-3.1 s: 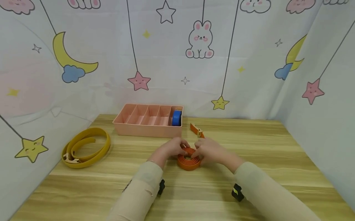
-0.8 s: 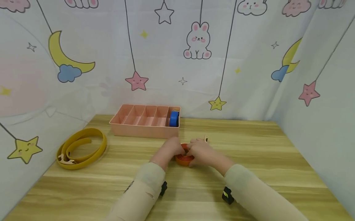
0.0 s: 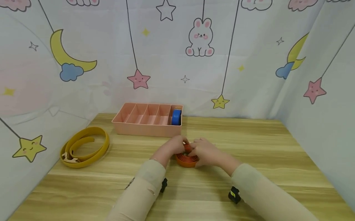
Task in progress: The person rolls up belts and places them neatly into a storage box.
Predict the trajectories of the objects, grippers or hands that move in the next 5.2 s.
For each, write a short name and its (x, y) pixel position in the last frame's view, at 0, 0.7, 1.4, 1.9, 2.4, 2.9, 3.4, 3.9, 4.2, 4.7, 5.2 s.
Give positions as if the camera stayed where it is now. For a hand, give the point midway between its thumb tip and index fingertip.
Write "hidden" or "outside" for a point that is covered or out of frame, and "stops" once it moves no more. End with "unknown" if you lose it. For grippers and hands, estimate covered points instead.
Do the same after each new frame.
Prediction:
orange belt: (187, 160) (188, 159) (187, 160) (187, 160) (190, 157) (191, 156) (187, 147) (166, 126) (162, 120) (159, 110) (161, 112)
left hand: (183, 147) (181, 149) (182, 148) (183, 153) (182, 159) (182, 154) (179, 148) (162, 131) (157, 122) (155, 115) (158, 115)
right hand: (188, 161) (190, 158) (189, 159) (190, 159) (191, 158) (192, 158) (190, 146) (182, 123) (175, 129) (175, 132) (174, 132)

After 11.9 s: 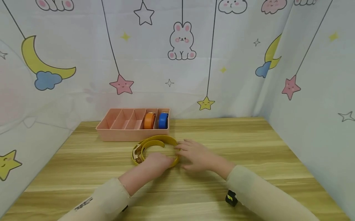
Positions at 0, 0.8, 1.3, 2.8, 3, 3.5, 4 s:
yellow belt: (157, 151) (188, 151) (190, 153) (190, 153) (190, 153) (188, 153) (184, 156)
right hand: (175, 159) (203, 154) (209, 156) (221, 160) (221, 157) (222, 151) (227, 157)

